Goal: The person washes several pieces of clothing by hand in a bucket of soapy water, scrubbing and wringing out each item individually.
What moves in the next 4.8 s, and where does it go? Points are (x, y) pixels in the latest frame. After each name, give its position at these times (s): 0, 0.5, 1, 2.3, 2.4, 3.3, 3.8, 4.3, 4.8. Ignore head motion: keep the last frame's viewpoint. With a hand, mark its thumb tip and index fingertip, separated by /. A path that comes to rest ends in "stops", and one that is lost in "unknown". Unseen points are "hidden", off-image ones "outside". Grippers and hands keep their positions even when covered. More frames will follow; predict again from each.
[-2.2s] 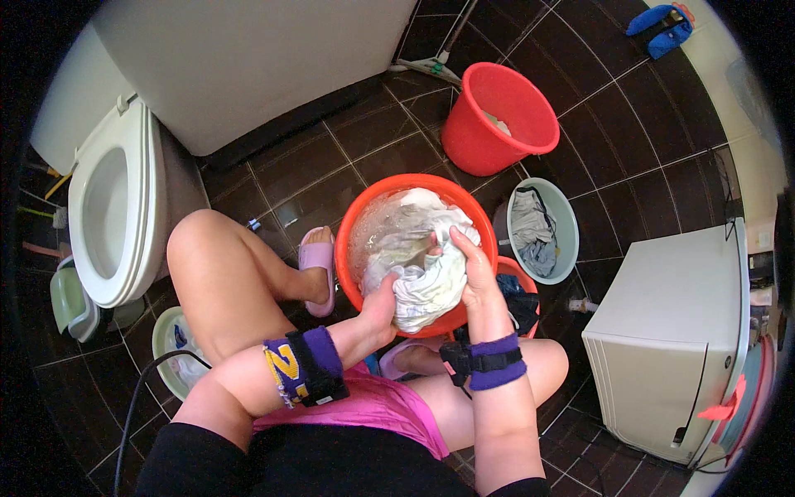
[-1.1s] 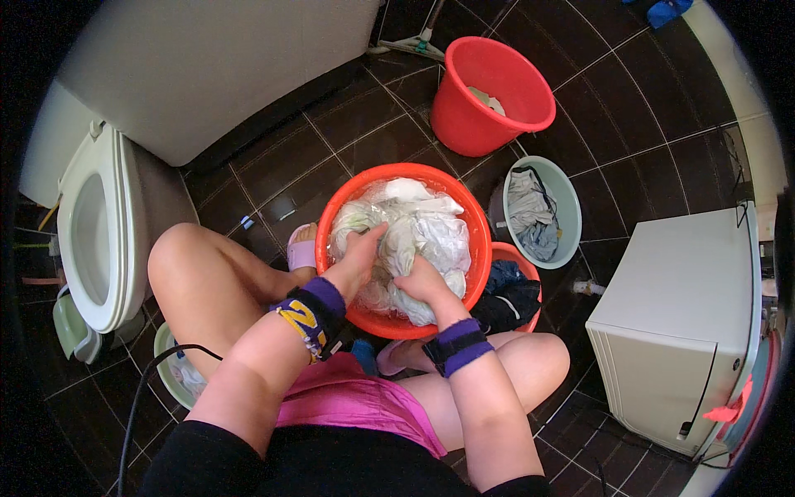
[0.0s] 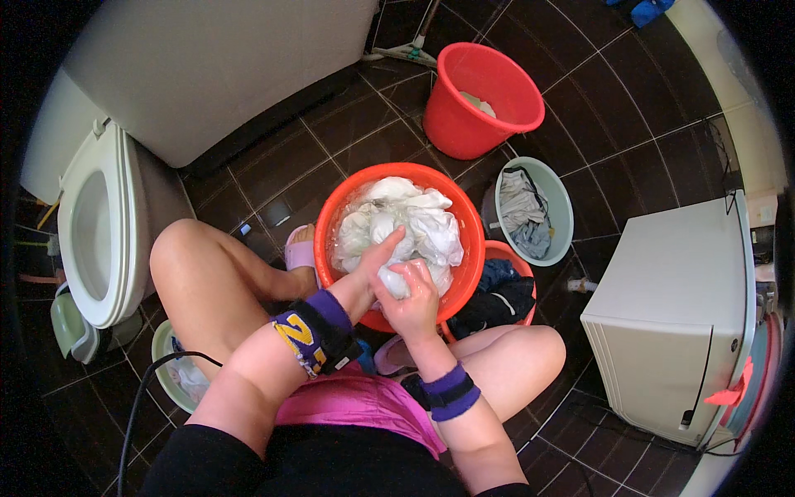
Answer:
white patterned garment with green trim: (395, 258) (399, 268) (395, 262) (387, 263) (385, 263) (397, 261) (400, 265) (401, 276) (391, 255)
left hand: (400, 223)/(412, 237) (400, 228)/(407, 233) (382, 224)/(404, 235) (377, 236)/(371, 241) (377, 234)/(371, 241) (388, 226)/(397, 240) (381, 221)/(407, 225) (379, 230)/(397, 234) (365, 238)/(364, 220)
right hand: (380, 276)/(393, 271) (419, 266)/(431, 240) (405, 296)/(404, 260) (393, 270)/(414, 240) (393, 270)/(413, 238) (402, 247)/(402, 257) (404, 284)/(421, 233) (410, 304)/(421, 262) (421, 262)/(437, 230)

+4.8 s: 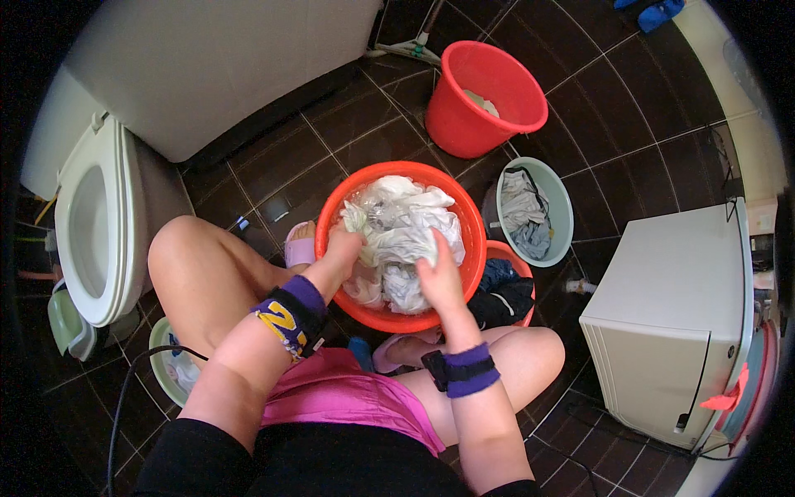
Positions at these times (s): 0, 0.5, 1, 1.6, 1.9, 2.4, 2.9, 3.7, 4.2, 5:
white patterned garment with green trim: (391, 255) (378, 258) (392, 268) (393, 267) (394, 264) (383, 262) (380, 262) (400, 253) (397, 240) (377, 243)
left hand: (365, 237)/(364, 219) (367, 249)/(337, 222) (383, 223)/(366, 230) (385, 230)/(389, 239) (378, 232)/(365, 219) (369, 250)/(355, 228) (382, 251)/(357, 227) (376, 225)/(388, 235) (383, 198)/(413, 204) (365, 240)/(346, 208)
right hand: (422, 263)/(437, 231) (384, 270)/(396, 237) (363, 276)/(372, 267) (404, 245)/(405, 252) (408, 255)/(423, 247) (391, 267)/(408, 243) (387, 262)/(400, 245) (382, 256)/(383, 263) (396, 265)/(423, 228) (394, 270)/(407, 238)

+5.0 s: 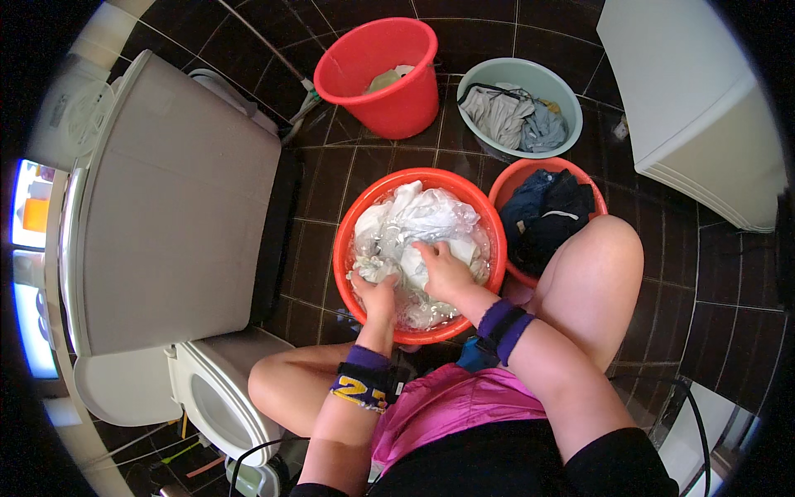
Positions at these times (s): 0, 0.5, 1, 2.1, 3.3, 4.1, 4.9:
white patterned garment with green trim: (404, 267) (407, 270) (410, 267) (414, 284) (407, 276) (414, 285) (383, 264)
left hand: (393, 273)/(363, 262) (399, 275)/(376, 265) (376, 256)/(405, 257) (402, 300)/(373, 262) (396, 277)/(387, 249) (409, 308)/(397, 299) (372, 274)/(363, 255)
right hand: (433, 276)/(421, 244) (428, 271)/(426, 249) (404, 293)/(398, 264) (409, 297)/(395, 258) (418, 273)/(398, 249) (431, 274)/(436, 267) (429, 249)/(427, 268)

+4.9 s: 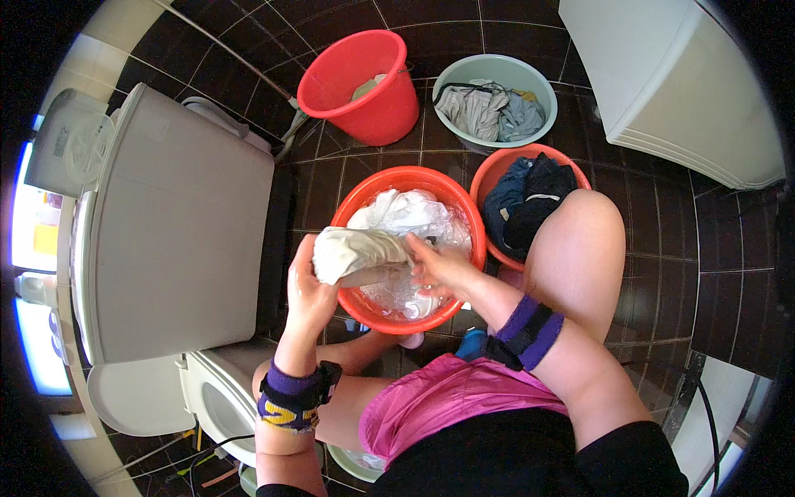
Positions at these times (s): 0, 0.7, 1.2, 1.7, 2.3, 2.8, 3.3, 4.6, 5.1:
white patterned garment with green trim: (363, 255) (348, 294) (371, 281) (376, 281) (377, 280) (380, 269) (379, 269) (371, 277) (368, 271)
left hand: (349, 261)/(340, 245) (289, 296)/(297, 277) (398, 268)/(356, 254) (364, 275)/(381, 257) (343, 245)/(369, 238) (383, 249)/(372, 232) (375, 246)/(364, 233) (314, 234)/(353, 230) (359, 235)/(368, 233)
right hand: (406, 239)/(411, 260) (391, 250)/(372, 257) (389, 260)/(358, 262) (416, 248)/(367, 255) (380, 274)/(363, 297) (367, 301)/(369, 288) (366, 286)/(366, 276) (394, 258)/(367, 286) (361, 292)/(354, 267)

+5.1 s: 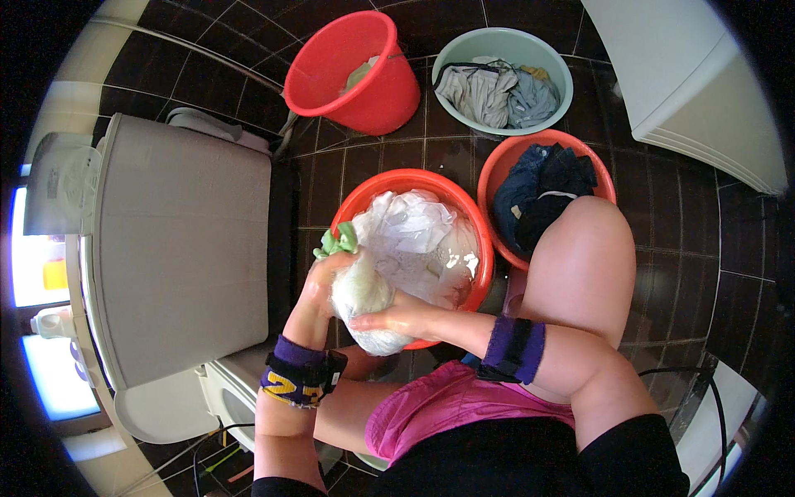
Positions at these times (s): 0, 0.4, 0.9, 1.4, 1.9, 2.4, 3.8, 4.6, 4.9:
white patterned garment with green trim: (363, 296) (373, 290) (366, 304) (365, 303) (372, 290) (352, 308) (381, 269) (335, 88) (335, 88)
left hand: (351, 256)/(362, 250) (369, 261)/(369, 248) (350, 253)/(364, 255) (307, 268)/(318, 235) (301, 293)/(337, 251) (321, 258)/(328, 259) (344, 206)/(365, 209) (325, 168)/(332, 163) (340, 207)/(344, 199)
right hand: (353, 325)/(348, 290) (362, 321)/(379, 277) (360, 303)/(357, 284) (380, 280)/(355, 313) (395, 267)/(360, 280) (357, 315)/(337, 312) (374, 274)/(363, 275) (331, 102)/(349, 98) (374, 150)/(375, 146)

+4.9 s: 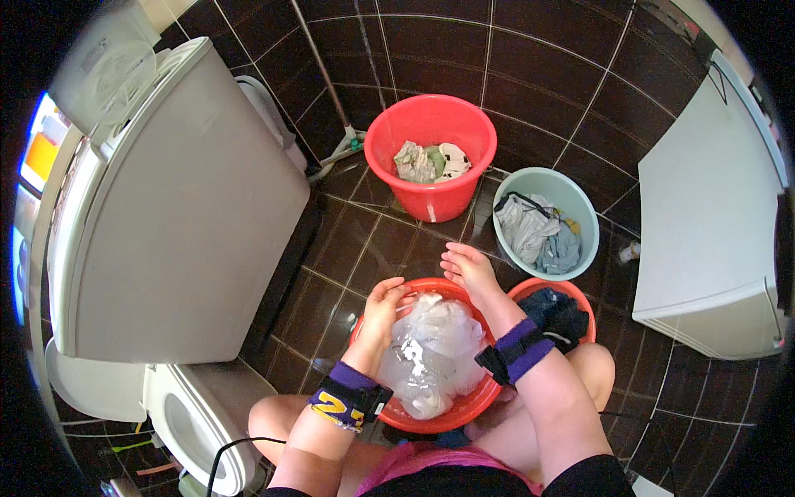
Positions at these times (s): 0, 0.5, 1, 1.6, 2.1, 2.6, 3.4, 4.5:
small plain white garment: (426, 398) (426, 398) (431, 392) (419, 401) (424, 398) (431, 363) (425, 372) (489, 475)
left hand: (401, 290)/(402, 281) (392, 345)/(389, 333) (424, 393)/(413, 382) (394, 381)/(397, 377) (359, 357)/(353, 351) (417, 357)/(404, 321) (404, 361)/(402, 335) (299, 431)/(265, 362)
right hand: (450, 254)/(447, 248) (447, 339)/(443, 311) (449, 378)/(448, 359) (428, 386)/(430, 361) (482, 358)/(472, 358) (457, 351)/(447, 320) (452, 350)/(446, 319) (556, 451)/(592, 356)

